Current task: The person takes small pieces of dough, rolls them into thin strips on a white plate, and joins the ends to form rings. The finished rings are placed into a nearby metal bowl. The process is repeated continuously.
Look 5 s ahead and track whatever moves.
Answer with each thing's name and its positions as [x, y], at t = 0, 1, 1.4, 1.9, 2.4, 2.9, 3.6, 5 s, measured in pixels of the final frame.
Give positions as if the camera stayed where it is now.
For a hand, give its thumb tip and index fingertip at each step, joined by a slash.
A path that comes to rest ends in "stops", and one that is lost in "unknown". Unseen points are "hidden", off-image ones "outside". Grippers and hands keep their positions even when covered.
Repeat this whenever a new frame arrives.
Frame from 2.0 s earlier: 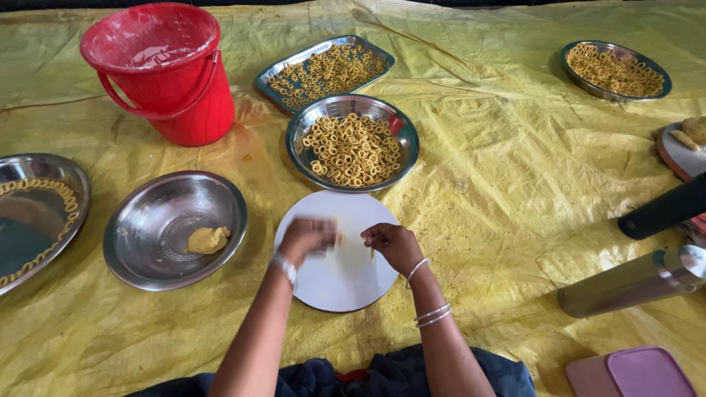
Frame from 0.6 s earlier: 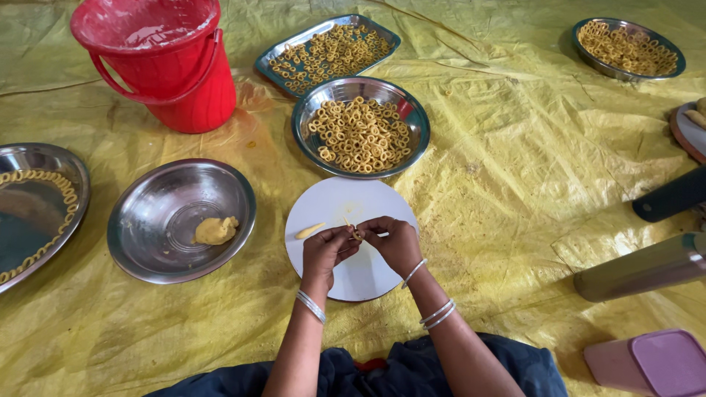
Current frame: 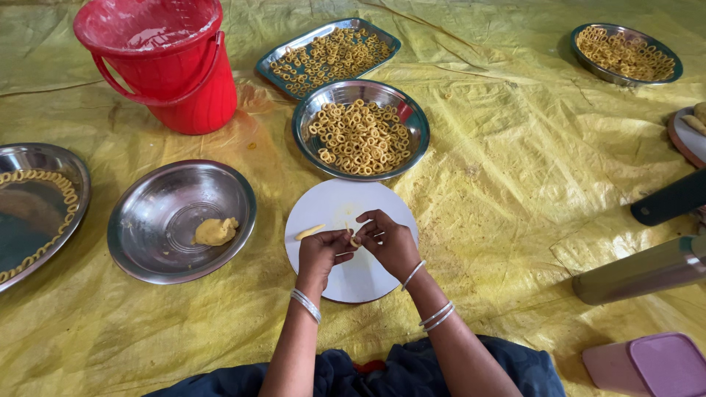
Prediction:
small dough piece: [355, 240] [363, 260] [356, 259] hidden hidden hidden hidden hidden
yellow dough strip: [310, 232] [310, 232] [310, 232] [310, 232] [340, 239] [367, 245] [365, 245] hidden
left hand: [348, 235]/[352, 236] [356, 253]/[350, 231] [352, 250]/[349, 236] [357, 231]/[356, 221] [325, 209]/[322, 199] [353, 250]/[355, 247] [352, 254]/[350, 253] [364, 220]/[338, 186]
right hand: [360, 238]/[361, 221] [367, 250]/[363, 247] [388, 231]/[381, 236] [384, 244]/[378, 248] [383, 245]/[378, 248] [396, 216]/[395, 214] stops

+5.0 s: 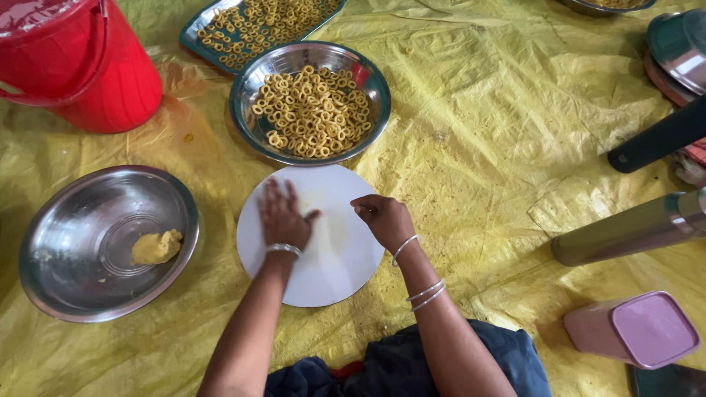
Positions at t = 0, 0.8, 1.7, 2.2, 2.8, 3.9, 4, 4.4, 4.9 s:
yellow dough strip: hidden hidden [325, 220] [324, 219] [324, 225] [325, 217] [325, 217] [305, 232] [289, 231]
left hand: [328, 213]/[293, 180] [376, 271]/[364, 225] [326, 223]/[327, 212] [322, 218]/[324, 217] [321, 224]/[319, 224] [345, 225]/[324, 192] [329, 233]/[316, 206] [296, 235]/[298, 218] [356, 223]/[336, 180]

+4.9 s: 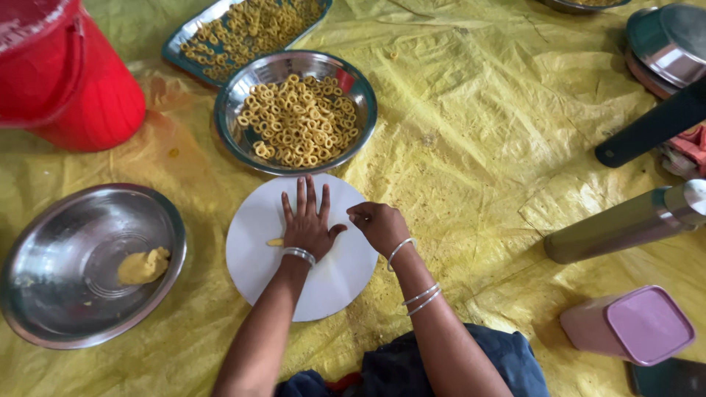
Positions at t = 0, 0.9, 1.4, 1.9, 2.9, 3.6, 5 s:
yellow dough strip: [280, 241] [281, 263] [279, 251] [276, 231] [322, 259] [283, 266] [278, 240]
left hand: [349, 229]/[327, 186] [343, 251]/[319, 214] [346, 239]/[325, 200] [342, 202]/[320, 167] [334, 270]/[314, 225] [341, 264]/[323, 223] [334, 243]/[318, 212]
right hand: [352, 218]/[353, 212] [345, 265]/[360, 232] [350, 271]/[358, 232] [353, 279]/[359, 231] [342, 270]/[360, 232] [341, 270]/[358, 232] [349, 273]/[357, 232]

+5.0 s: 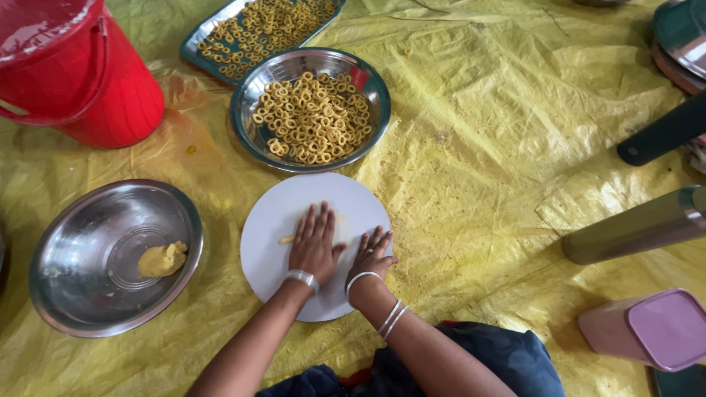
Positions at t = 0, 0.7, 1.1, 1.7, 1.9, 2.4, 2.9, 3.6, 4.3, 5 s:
yellow dough strip: [290, 239] [327, 221] [317, 234] [295, 259] stops
left hand: [345, 243]/[329, 211] [334, 227]/[322, 199] [306, 244]/[299, 236] [325, 277]/[317, 271] [315, 270]/[308, 265] [318, 274]/[316, 273] [329, 274]/[327, 266] [335, 274]/[339, 266] [332, 282]/[331, 275] [327, 285]/[313, 266]
right hand: [360, 272]/[368, 231] [360, 271]/[364, 233] [375, 246]/[357, 220] [352, 274]/[342, 240] [340, 276]/[340, 233] [346, 306]/[364, 239] [346, 327]/[373, 269] [360, 319]/[400, 250] [368, 312]/[396, 242] [397, 267]/[368, 237]

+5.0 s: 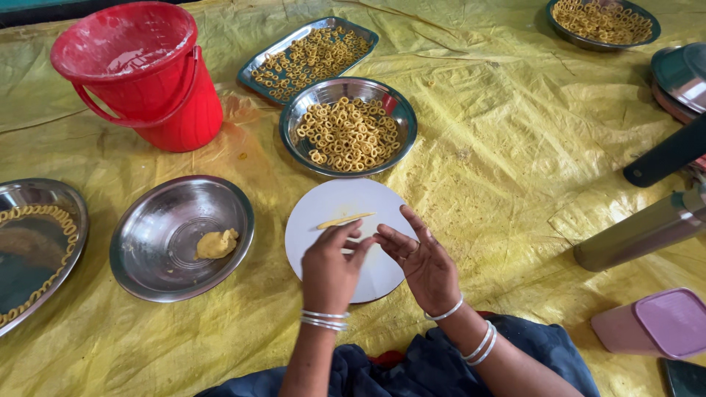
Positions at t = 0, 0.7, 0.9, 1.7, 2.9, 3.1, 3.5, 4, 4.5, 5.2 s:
left hand: [371, 242]/[359, 227] [365, 240]/[365, 238] [368, 241]/[368, 237] [383, 241]/[382, 244] [380, 234]/[368, 233] [375, 237]/[366, 233] [369, 236]/[366, 236] [330, 242]/[329, 229] [374, 261]/[379, 247] [388, 263]/[382, 266]
right hand: [428, 232]/[403, 211] [386, 282]/[388, 223] [406, 257]/[394, 215] [433, 242]/[400, 217] [423, 240]/[371, 231] [414, 252]/[371, 235] [423, 239]/[371, 234] [439, 226]/[372, 227] [428, 217]/[374, 256] [438, 216]/[391, 261]

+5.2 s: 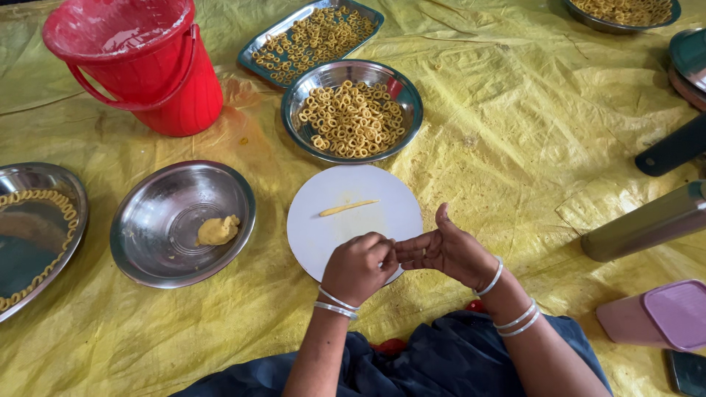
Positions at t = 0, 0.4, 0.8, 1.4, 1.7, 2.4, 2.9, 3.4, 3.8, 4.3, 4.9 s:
yellow dough strip: [346, 207] [346, 207] [346, 207] [346, 207] [346, 207] [346, 207] [346, 207] [346, 207] [346, 207] [339, 206] [366, 231]
left hand: [392, 252]/[386, 255] [403, 247]/[395, 245] [416, 244]/[405, 235] [388, 241]/[393, 234] [381, 240]/[386, 232] [380, 251]/[378, 246] [314, 240]/[311, 238] [297, 243]/[292, 230] [298, 245]/[292, 230] [339, 271]/[293, 229] [316, 263]/[293, 227]
right hand: [443, 204]/[395, 250] [439, 219]/[428, 233] [435, 210]/[421, 222] [398, 279]/[403, 276] [392, 276]/[396, 273] [387, 275]/[390, 273] [401, 232]/[398, 230] [328, 305]/[326, 261] [338, 292]/[339, 256] [340, 244]/[354, 202] [333, 280]/[337, 235]

